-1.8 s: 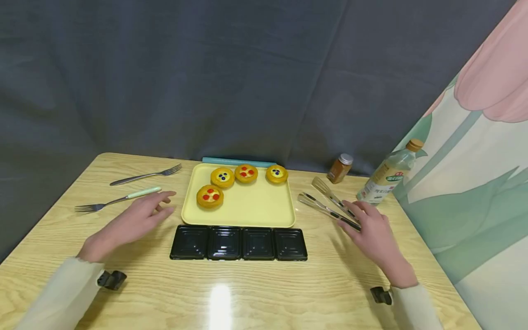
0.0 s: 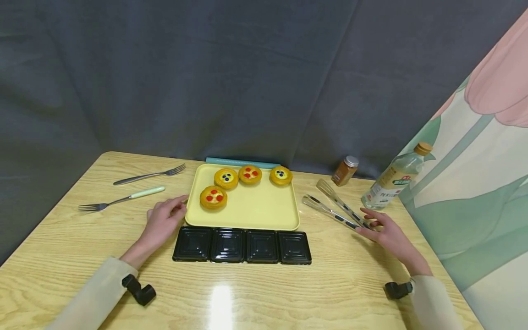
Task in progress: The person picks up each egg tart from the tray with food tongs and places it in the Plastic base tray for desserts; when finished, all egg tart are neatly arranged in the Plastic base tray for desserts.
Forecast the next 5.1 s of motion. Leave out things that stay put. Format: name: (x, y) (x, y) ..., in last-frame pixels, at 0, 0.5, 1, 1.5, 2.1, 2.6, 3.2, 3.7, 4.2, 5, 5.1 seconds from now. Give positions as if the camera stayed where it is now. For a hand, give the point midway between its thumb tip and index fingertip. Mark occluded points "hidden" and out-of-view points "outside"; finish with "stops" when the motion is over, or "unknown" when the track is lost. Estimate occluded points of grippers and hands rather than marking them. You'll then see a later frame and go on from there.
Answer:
metal food tongs: (341, 208) (339, 208) (339, 208) (339, 206) (332, 203) (316, 194) (305, 188) (304, 187) (304, 187) (309, 199) (310, 202)
blueberry egg tart: (280, 175) (280, 175) (280, 175) (280, 175) (280, 175) (280, 175) (280, 175) (281, 176) (281, 177) (282, 186) (282, 189)
right hand: (364, 218) (354, 216) (351, 217) (354, 216) (346, 212) (332, 202) (321, 197) (319, 196) (320, 196) (327, 209) (328, 212)

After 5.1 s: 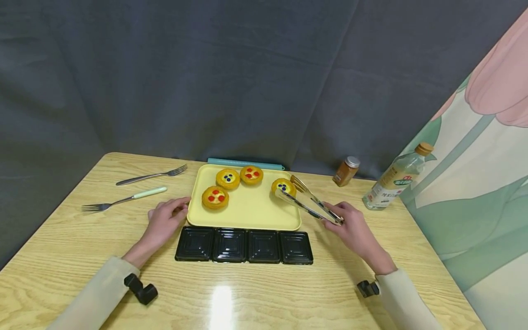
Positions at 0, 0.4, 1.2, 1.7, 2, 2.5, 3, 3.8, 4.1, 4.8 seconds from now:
metal food tongs: (312, 202) (318, 215) (330, 240) (335, 255) (336, 257) (336, 261) (336, 261) (337, 256) (336, 248) (314, 226)
blueberry egg tart: (284, 189) (286, 200) (294, 221) (297, 234) (297, 237) (298, 241) stops
right hand: (329, 212) (334, 224) (349, 250) (354, 265) (353, 268) (356, 273) (354, 273) (354, 266) (353, 259) (331, 233)

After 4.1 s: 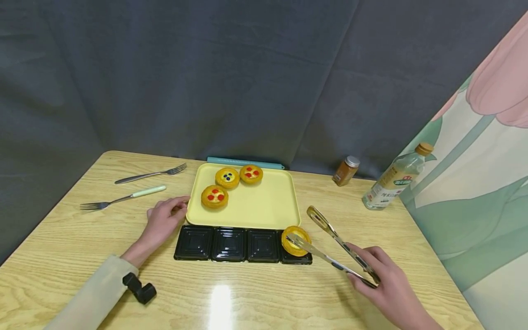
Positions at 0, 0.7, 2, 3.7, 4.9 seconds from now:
metal food tongs: (336, 248) (313, 226) (283, 189) (272, 182) (273, 183)
right hand: (352, 259) (330, 233) (301, 197) (289, 190) (291, 191)

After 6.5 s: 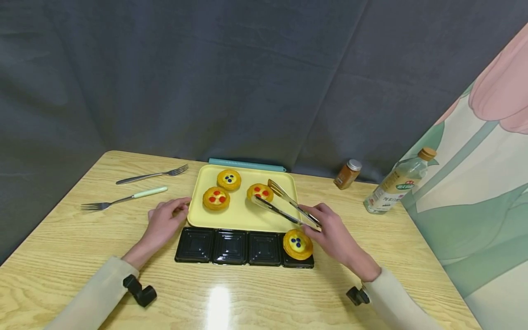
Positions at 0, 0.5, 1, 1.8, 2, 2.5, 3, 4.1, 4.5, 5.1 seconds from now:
metal food tongs: (288, 205) (290, 214) (293, 225) (299, 247) (301, 251) (300, 257) (301, 258) (304, 253) (301, 245) (286, 230)
strawberry egg tart: (260, 194) (260, 202) (261, 212) (265, 228) (265, 232) (266, 238) (265, 241) stops
right hand: (306, 216) (309, 224) (312, 237) (320, 258) (321, 262) (321, 269) (321, 270) (325, 265) (322, 257) (307, 240)

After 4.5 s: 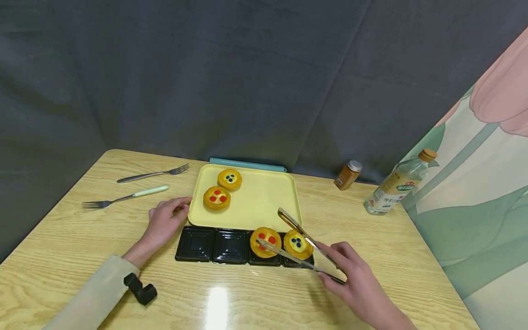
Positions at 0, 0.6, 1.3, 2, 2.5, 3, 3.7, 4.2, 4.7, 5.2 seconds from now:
metal food tongs: (301, 246) (286, 230) (266, 215) (249, 209) (243, 207) (241, 206) (241, 205) (243, 203) (246, 207) (253, 215)
strawberry egg tart: (217, 198) (217, 198) (217, 198) (217, 198) (217, 198) (217, 198) (217, 198) (218, 196) (222, 199) (226, 206)
right hand: (322, 258) (307, 240) (285, 224) (267, 218) (260, 217) (257, 214) (257, 214) (260, 213) (265, 217) (273, 225)

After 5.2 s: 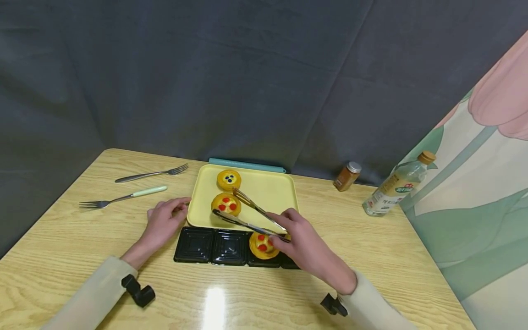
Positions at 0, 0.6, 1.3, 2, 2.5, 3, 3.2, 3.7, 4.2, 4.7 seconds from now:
metal food tongs: (252, 216) (259, 230) (265, 248) (263, 252) (264, 252) (267, 245) (268, 240) (267, 225) (263, 211) (259, 199)
strawberry egg tart: (226, 206) (230, 219) (234, 235) (232, 240) stops
right hand: (273, 226) (281, 239) (288, 255) (286, 260) (286, 260) (290, 253) (290, 249) (288, 234) (282, 220) (277, 207)

